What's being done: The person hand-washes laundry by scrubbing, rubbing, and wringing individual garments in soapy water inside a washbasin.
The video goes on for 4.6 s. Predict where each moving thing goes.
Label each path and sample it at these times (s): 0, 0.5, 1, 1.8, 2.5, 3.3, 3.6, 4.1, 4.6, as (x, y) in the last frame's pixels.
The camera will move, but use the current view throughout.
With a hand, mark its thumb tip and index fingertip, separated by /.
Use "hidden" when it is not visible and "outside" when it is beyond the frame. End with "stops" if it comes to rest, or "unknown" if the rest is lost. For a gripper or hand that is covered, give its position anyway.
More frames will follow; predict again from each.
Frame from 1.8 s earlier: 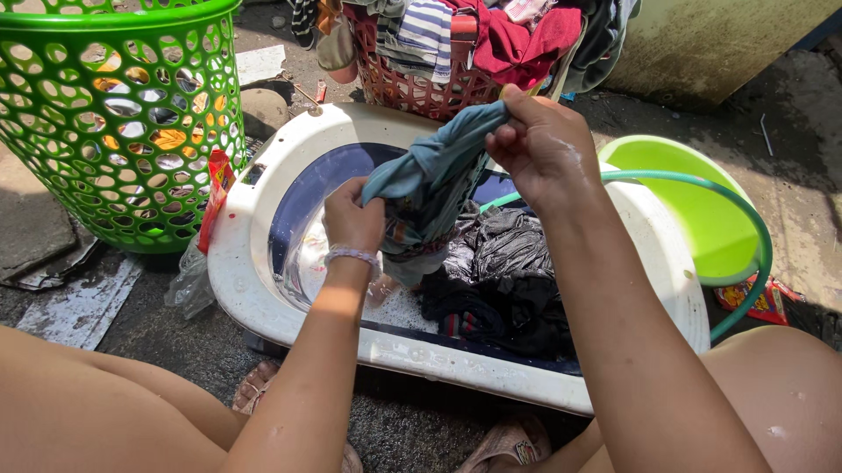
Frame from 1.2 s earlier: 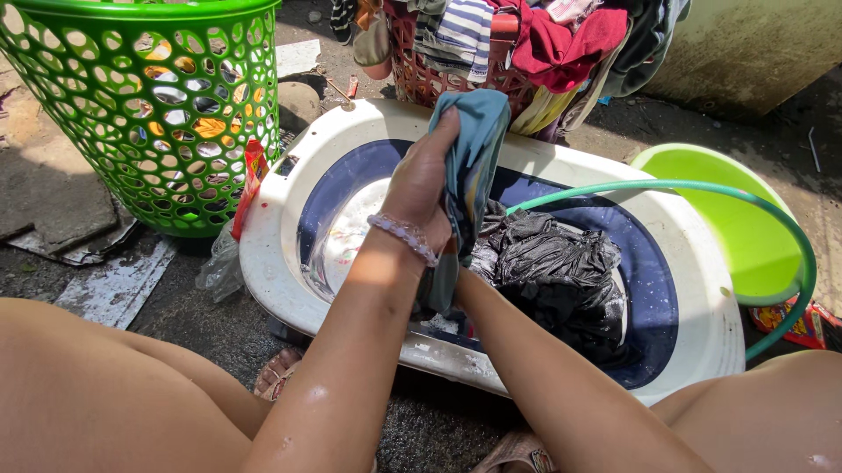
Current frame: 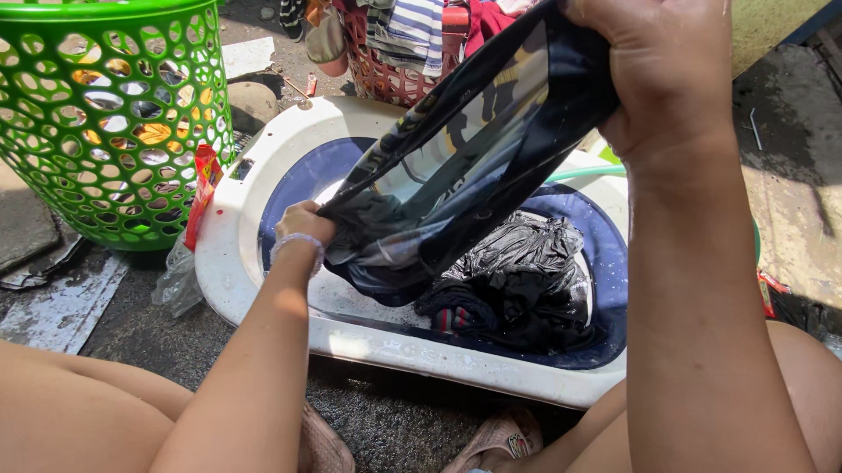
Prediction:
teal and black printed shirt: (447, 171) (386, 155) (369, 238) (394, 261) (441, 164) (491, 177) (479, 163) (438, 230) (471, 217)
left hand: (340, 211)/(328, 210) (183, 27)/(174, 27) (359, 257)/(362, 233) (358, 244)/(361, 242) (368, 113)/(381, 110) (476, 245)/(467, 220) (396, 182)/(414, 172) (463, 182)/(437, 179) (418, 203)/(417, 173)
right hand: (558, 20)/(564, 0) (526, 88)/(531, 106) (393, 246)/(386, 232) (431, 249)/(421, 245) (528, 82)/(485, 89) (557, 53)/(533, 54) (617, 44)/(569, 44) (478, 161)/(485, 182) (494, 161)/(480, 168)

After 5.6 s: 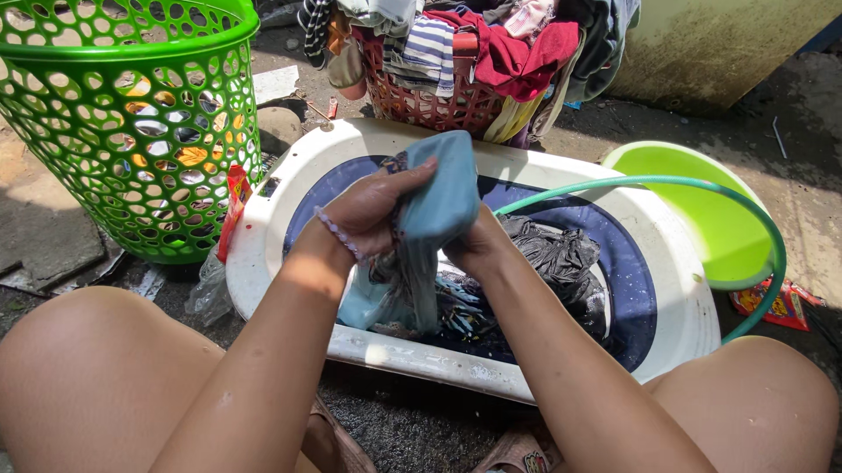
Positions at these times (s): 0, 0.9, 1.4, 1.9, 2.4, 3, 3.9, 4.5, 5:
teal and black printed shirt: (424, 230) (460, 198) (459, 248) (516, 162) (492, 194) (422, 262) (419, 271) (396, 248) (408, 259)
left hand: (429, 163)/(450, 169) (393, 139)/(417, 137) (466, 148)/(476, 163) (421, 246)/(429, 249) (431, 202)/(449, 198) (465, 181)/(454, 201) (400, 260)/(399, 241) (396, 279)/(392, 250) (402, 240)/(399, 233)
right hand: (444, 178)/(421, 178) (547, 99)/(490, 83) (489, 169)/(481, 162) (610, 15)/(556, 25) (530, 64)/(521, 83) (461, 174)/(464, 146) (447, 272)/(452, 250) (394, 273)/(394, 239) (405, 260)/(413, 241)

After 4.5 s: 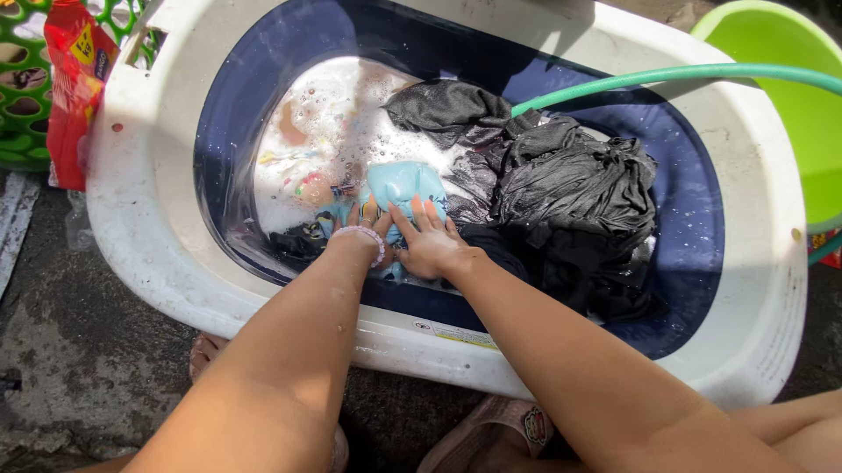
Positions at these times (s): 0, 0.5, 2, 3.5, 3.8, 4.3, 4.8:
teal and black printed shirt: (395, 210) (412, 230) (565, 232) (544, 265) (533, 263) (502, 322) (481, 346)
left hand: (395, 253)/(388, 208) (405, 203)/(400, 190) (526, 250)/(513, 235) (499, 280)/(488, 242) (403, 198)/(450, 191) (613, 209)/(594, 234) (541, 308)/(505, 249)
right hand: (394, 252)/(393, 199) (408, 229)/(419, 201) (721, 132)/(650, 113) outside/(765, 68) unknown

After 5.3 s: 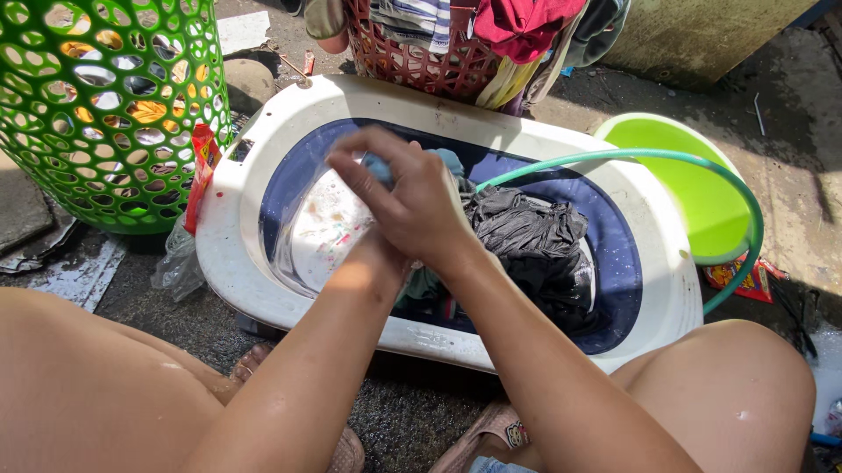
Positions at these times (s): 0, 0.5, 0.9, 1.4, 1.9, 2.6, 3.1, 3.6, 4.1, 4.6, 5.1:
teal and black printed shirt: (428, 217) (416, 226) (461, 173) (441, 211) (503, 127) (443, 228) (450, 185) (396, 193) (407, 235) (439, 196) (437, 206)
left hand: (404, 146)/(441, 145) (385, 97)/(420, 145) (414, 179)/(419, 166) (439, 172)/(431, 190) (405, 222)/(401, 199) (440, 154)/(433, 171) (445, 241)/(433, 220) (380, 177)/(411, 167) (450, 133)/(441, 155) (371, 148)/(408, 146) (428, 158)/(450, 173)
right hand: (379, 145)/(385, 149) (409, 162)/(406, 136) (573, 59)/(539, 66) (450, 104)/(444, 135) outside (468, 123)/(461, 145) (470, 101)/(457, 103) (369, 193)/(382, 173) (450, 188)/(435, 149) (487, 97)/(469, 86) (445, 122)/(441, 130)

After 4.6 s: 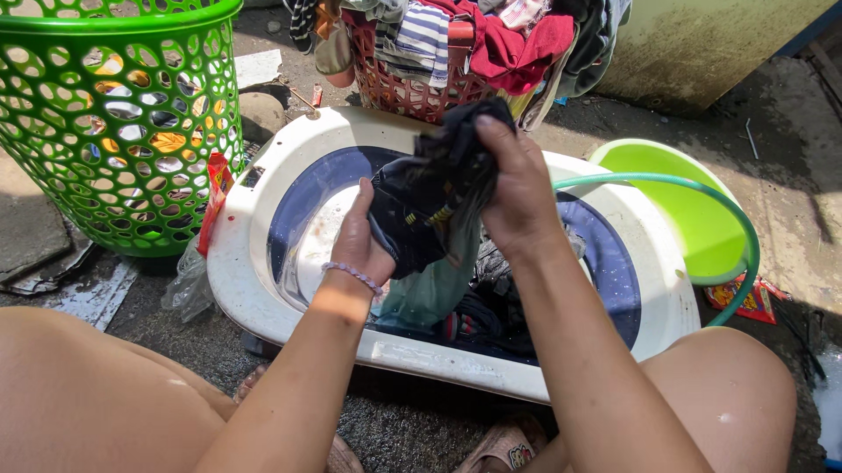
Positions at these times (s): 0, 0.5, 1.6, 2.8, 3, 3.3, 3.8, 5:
teal and black printed shirt: (434, 217) (434, 227) (426, 238) (423, 236) (387, 249) (454, 197) (431, 222) (431, 238)
left hand: (371, 174)/(406, 171) (423, 182)/(444, 195) (394, 150)/(431, 168) (416, 174)/(427, 180) (428, 182)/(405, 185) (441, 121)/(447, 128) (374, 181)/(404, 184) (411, 185)/(415, 190)
right hand: (475, 127)/(459, 118) (439, 149)/(436, 156) (432, 128)/(431, 162) (430, 161)/(448, 137) (415, 236)/(423, 155) (429, 246)/(438, 228) (462, 208)/(436, 205) (452, 211)/(428, 208)

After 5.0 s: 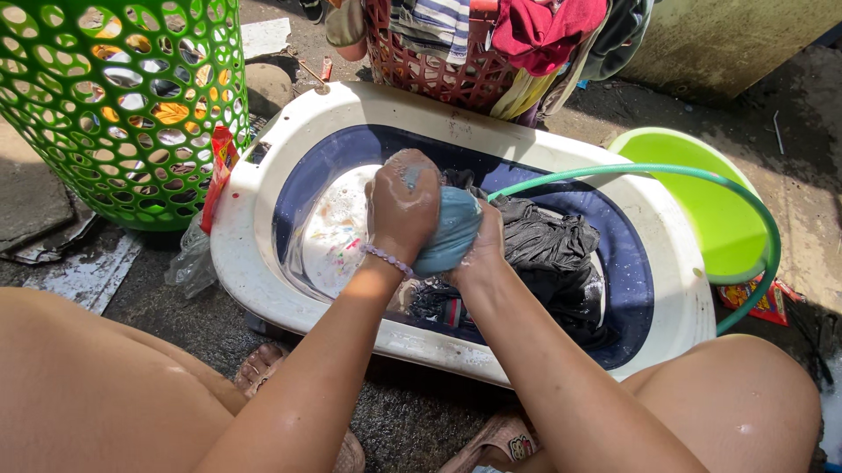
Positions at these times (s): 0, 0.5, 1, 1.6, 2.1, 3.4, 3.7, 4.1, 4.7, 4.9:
teal and black printed shirt: (441, 226) (359, 168) (282, 140) (164, 97) stops
dark underwear with red-striped waistband: (445, 307) (445, 307) (445, 307) (445, 307) (445, 307) (445, 307) (465, 273) (443, 209) (434, 181) (419, 184)
wet black garment: (460, 181) (460, 181) (460, 181) (442, 180) (411, 201) (549, 189) (528, 200) stops
left hand: (424, 171)/(427, 176) (300, 153)/(322, 156) outside (410, 271)/(402, 277) (404, 256)/(400, 259) (440, 272)/(423, 272) (430, 294)/(419, 297) (415, 265)/(389, 225) (364, 219)/(358, 220) (391, 210)/(392, 222)
right hand: (465, 199)/(439, 195) (451, 219)/(421, 226) (458, 286)/(447, 280) (461, 223)/(469, 213) (416, 243)/(423, 233) (553, 192)/(543, 204) (436, 317)/(458, 316) (434, 220)/(427, 230) (487, 224)/(484, 218) (445, 221)/(446, 207)

